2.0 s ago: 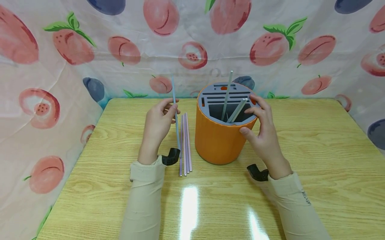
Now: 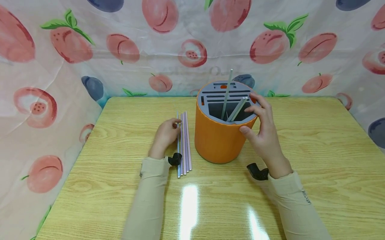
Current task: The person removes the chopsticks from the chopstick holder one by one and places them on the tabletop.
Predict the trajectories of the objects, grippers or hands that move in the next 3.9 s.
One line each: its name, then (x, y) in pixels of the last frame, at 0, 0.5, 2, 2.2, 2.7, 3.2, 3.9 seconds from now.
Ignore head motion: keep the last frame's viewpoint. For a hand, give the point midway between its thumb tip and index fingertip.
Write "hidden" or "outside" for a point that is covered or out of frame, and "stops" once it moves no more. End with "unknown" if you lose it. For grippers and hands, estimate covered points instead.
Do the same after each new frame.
blue chopstick: (227, 95) (227, 95) (227, 95) (227, 95) (233, 99) (234, 108) (197, 96)
left hand: (182, 124) (182, 126) (202, 101) (206, 102) (232, 116) (232, 123) (204, 100)

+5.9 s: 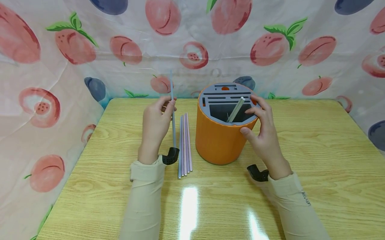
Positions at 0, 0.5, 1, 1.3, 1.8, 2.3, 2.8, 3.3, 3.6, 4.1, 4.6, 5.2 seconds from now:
blue chopstick: (173, 113) (175, 122) (176, 129) (177, 136) (179, 149) stops
pale green chopstick: (235, 110) (235, 110) (235, 110) (235, 110) (235, 110) (235, 110) (235, 110) (235, 110) (235, 110) (235, 110) (235, 110) (226, 111)
left hand: (177, 100) (177, 107) (177, 111) (178, 116) (180, 124) (185, 124) (196, 111) (199, 101) (208, 102) (223, 108) (233, 113) (228, 117)

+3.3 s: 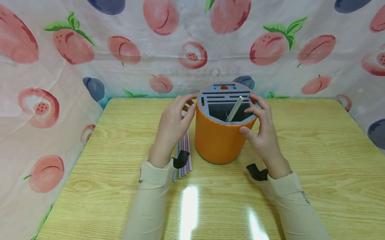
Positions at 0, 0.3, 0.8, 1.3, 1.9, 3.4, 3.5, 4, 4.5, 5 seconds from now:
pale green chopstick: (234, 109) (234, 109) (234, 109) (234, 109) (224, 111) (172, 93) (160, 94) (151, 104) (174, 106) (175, 110)
left hand: (198, 101) (207, 102) (222, 108) (232, 113) (227, 117) (179, 89) (169, 89) (167, 96) (185, 95) (182, 92)

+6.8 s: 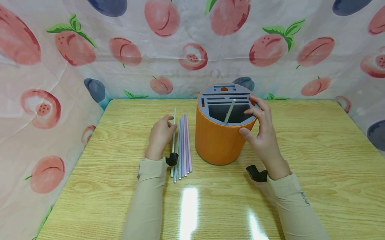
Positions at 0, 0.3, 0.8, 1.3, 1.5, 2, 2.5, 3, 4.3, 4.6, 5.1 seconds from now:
pale green chopstick: (230, 111) (230, 111) (230, 111) (230, 111) (230, 111) (239, 110) (222, 107) (198, 103) (175, 110) (172, 117) (170, 124)
left hand: (177, 121) (177, 129) (187, 115) (202, 103) (211, 107) (236, 125) (224, 118) (206, 106) (180, 95) (177, 101) (174, 110)

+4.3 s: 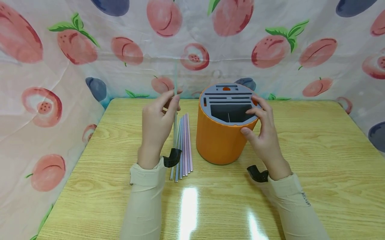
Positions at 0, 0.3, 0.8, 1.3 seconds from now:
pale green chopstick: (176, 110) (172, 117) (170, 124) (171, 138)
left hand: (181, 95) (178, 101) (175, 110) (174, 118)

